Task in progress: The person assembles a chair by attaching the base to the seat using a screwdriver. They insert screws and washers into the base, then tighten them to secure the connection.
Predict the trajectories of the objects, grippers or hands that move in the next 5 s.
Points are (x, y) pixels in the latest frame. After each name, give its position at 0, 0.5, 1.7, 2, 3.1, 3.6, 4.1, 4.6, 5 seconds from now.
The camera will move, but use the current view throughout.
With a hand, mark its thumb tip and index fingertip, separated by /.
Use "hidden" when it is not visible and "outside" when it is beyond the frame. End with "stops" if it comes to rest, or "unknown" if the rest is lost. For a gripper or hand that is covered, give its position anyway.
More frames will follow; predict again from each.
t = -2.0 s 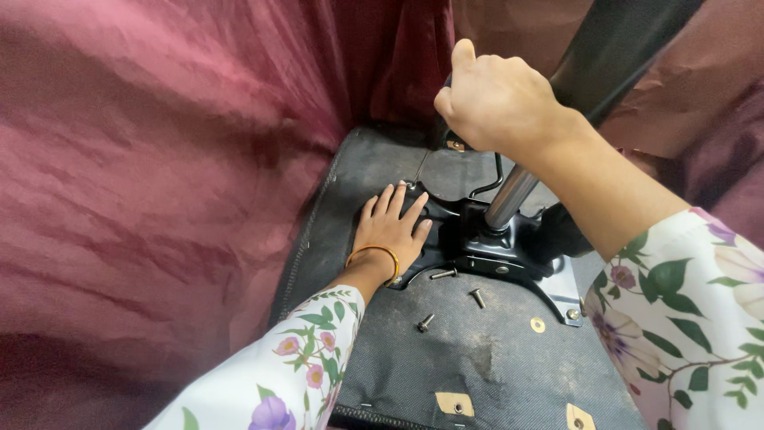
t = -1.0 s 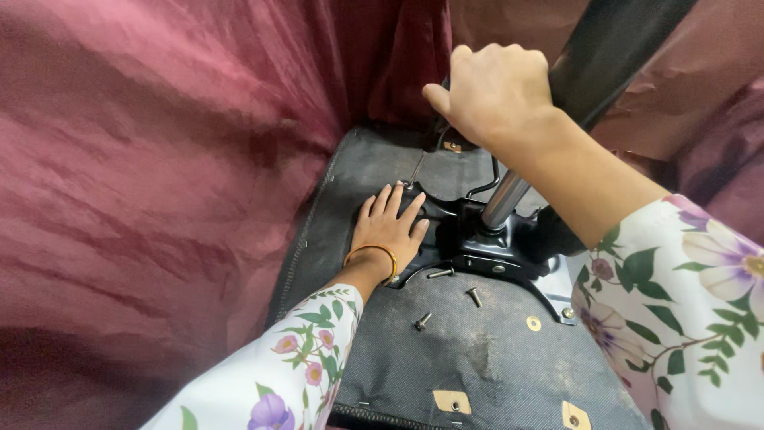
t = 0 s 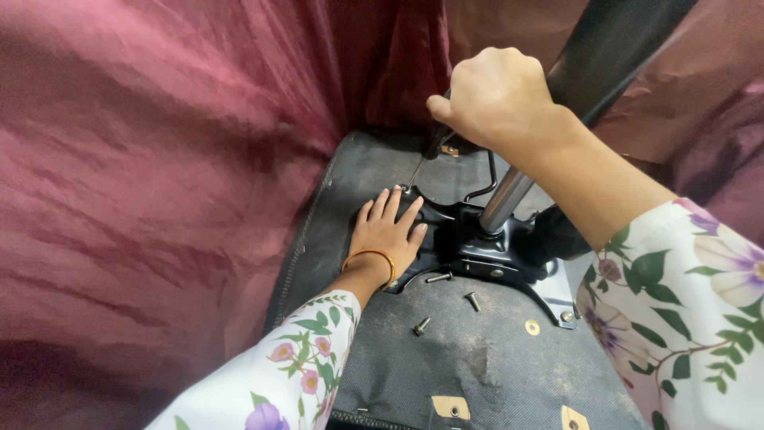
right hand: (437, 106)/(478, 101) (433, 101)/(479, 96) (425, 92)/(459, 77) (433, 110)/(451, 84) (433, 101)/(448, 71) (429, 108)/(475, 95) (428, 99)/(445, 79) (429, 109)/(425, 76) (426, 101)/(452, 66)

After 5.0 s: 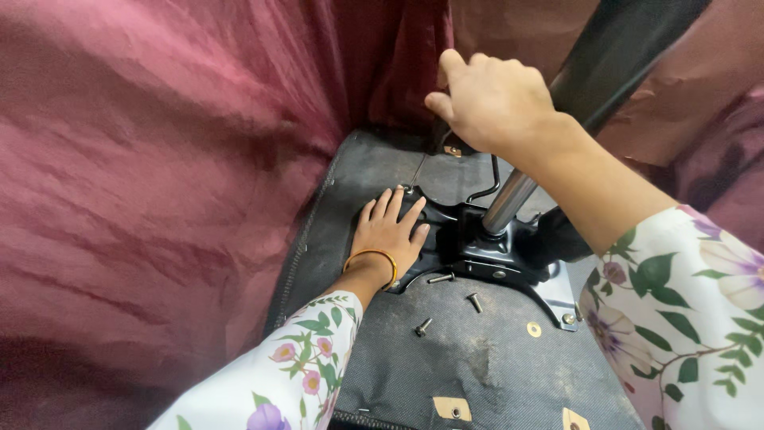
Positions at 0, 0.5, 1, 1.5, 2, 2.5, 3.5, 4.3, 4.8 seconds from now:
black-handled screwdriver: (437, 134) (439, 135) (429, 135) (439, 146) (486, 283) (480, 336) (482, 334) (489, 327) (434, 347)
left hand: (425, 228)/(420, 199) (425, 228)/(420, 198) (424, 229)/(419, 200) (424, 228)/(419, 199) (411, 220)/(404, 195) (415, 221)/(410, 194) (404, 193)/(396, 190) (407, 192)/(397, 187) (416, 183)/(410, 174)
right hand: (429, 102)/(456, 66) (430, 103)/(472, 89) (441, 118)/(434, 74) (431, 117)/(444, 85) (504, 316)/(521, 303) (504, 382)/(524, 365) (507, 378)/(529, 349) (523, 369)/(544, 343) (462, 399)/(484, 366)

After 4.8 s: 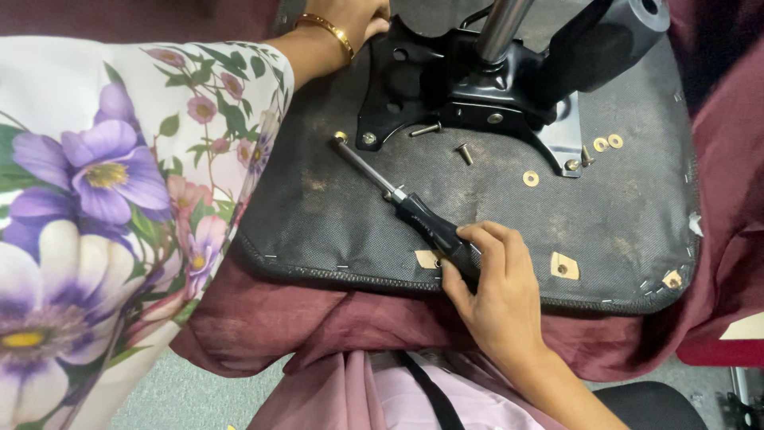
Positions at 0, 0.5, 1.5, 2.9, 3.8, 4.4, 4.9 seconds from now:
black-handled screwdriver: (414, 213) (480, 191) (555, 209) (548, 212) (542, 210) (543, 214) (640, 234)
metal screw: (426, 129) (426, 129) (426, 129) hidden hidden (454, 284) (455, 290)
brass washer: (340, 137) (367, 135) (418, 131) (409, 159) stops
left hand: (397, 24)/(389, 12) (398, 57)/(379, 14) (440, 172)/(429, 129) (461, 272)/(472, 262) (445, 279)/(468, 265) (466, 294)/(458, 279) (459, 293)/(473, 253)
right hand: (445, 262)/(469, 227) (521, 236)/(530, 212) (596, 246)/(610, 229) (587, 246)/(598, 232) (585, 246)/(593, 232) (590, 253)/(594, 238) (745, 245)/(751, 223)

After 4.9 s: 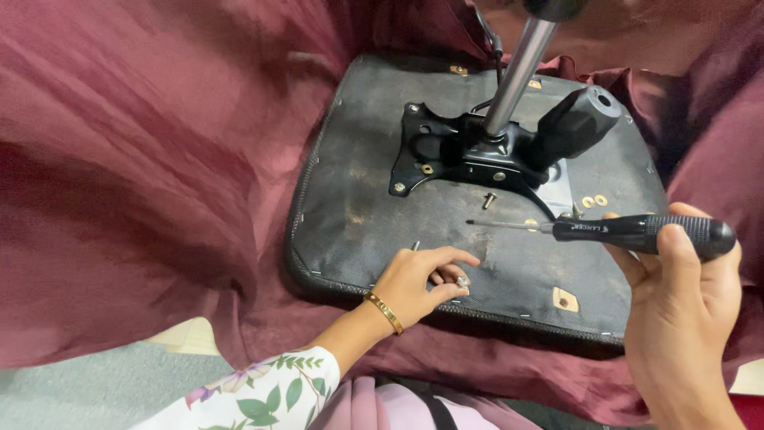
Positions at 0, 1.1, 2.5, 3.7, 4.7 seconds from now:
black-handled screwdriver: (603, 231) (582, 267) (542, 277) (551, 233) (539, 241)
left hand: (465, 290)/(476, 256) (465, 293)/(461, 255) (469, 294)/(473, 279) (470, 300)/(470, 288) (474, 301)/(474, 288)
right hand: (675, 230)/(679, 217) (651, 255)/(660, 235) (532, 269)/(606, 223) (618, 184)/(616, 149) (549, 177)/(628, 147)

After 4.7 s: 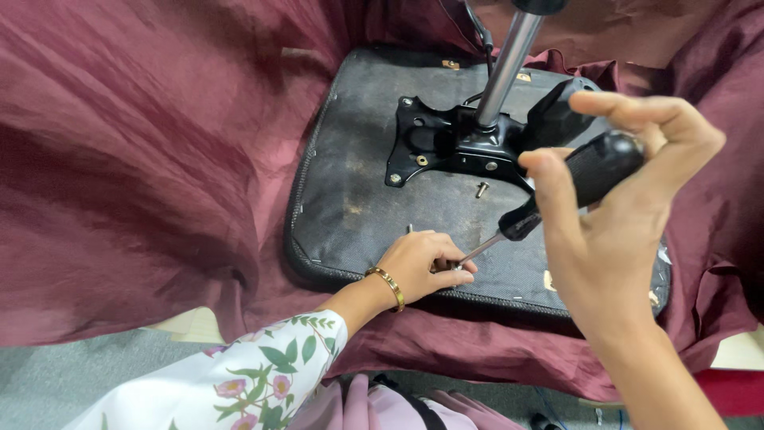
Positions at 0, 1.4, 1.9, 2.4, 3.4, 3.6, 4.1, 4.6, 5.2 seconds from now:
black-handled screwdriver: (531, 213) (528, 213) (525, 218) (529, 215) (509, 224) (509, 209) (505, 207) (503, 206) (511, 207)
left hand: (471, 281)/(471, 269) (462, 291)/(471, 279) (460, 297)/(474, 271) (463, 290)/(470, 279) stops
right hand: (540, 152)/(611, 121) (553, 165)/(583, 119) (554, 163)/(568, 134) (543, 153)/(605, 117) (537, 164)/(560, 140) (555, 177)/(552, 150) (541, 194)/(539, 143) (553, 193)/(564, 131) (552, 187)/(553, 146)

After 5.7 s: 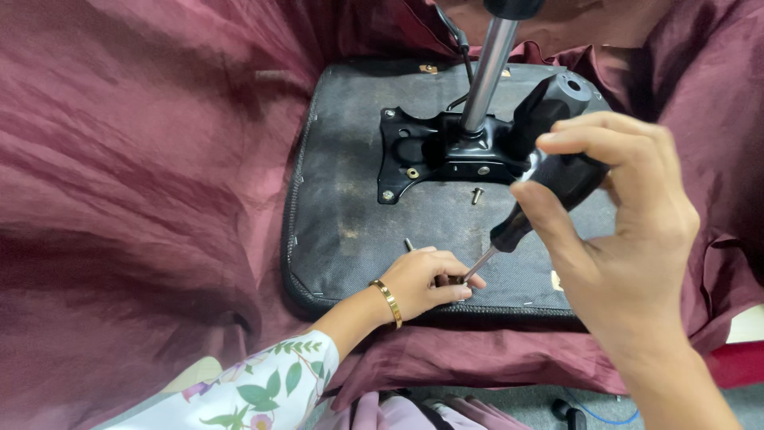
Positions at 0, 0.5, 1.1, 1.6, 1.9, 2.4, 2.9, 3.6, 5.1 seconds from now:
black-handled screwdriver: (521, 221) (524, 239) (533, 231) (525, 231) (540, 222) (530, 218) (536, 212) (542, 204) (550, 234)
left hand: (469, 296)/(480, 286) (466, 299)/(483, 287) (469, 300)/(481, 288) (464, 301)/(479, 285) (474, 299)/(485, 274) (554, 263)/(543, 219) (563, 262)/(555, 151) (562, 231)/(548, 135) (583, 257)/(554, 156)
right hand: (525, 193)/(561, 155) (522, 193)/(565, 152) (567, 179)/(578, 149) (540, 199)/(548, 158) (538, 169)/(547, 129) (576, 199)/(578, 119) (544, 194)/(575, 127) (565, 212)/(561, 143) (557, 199)/(600, 164)

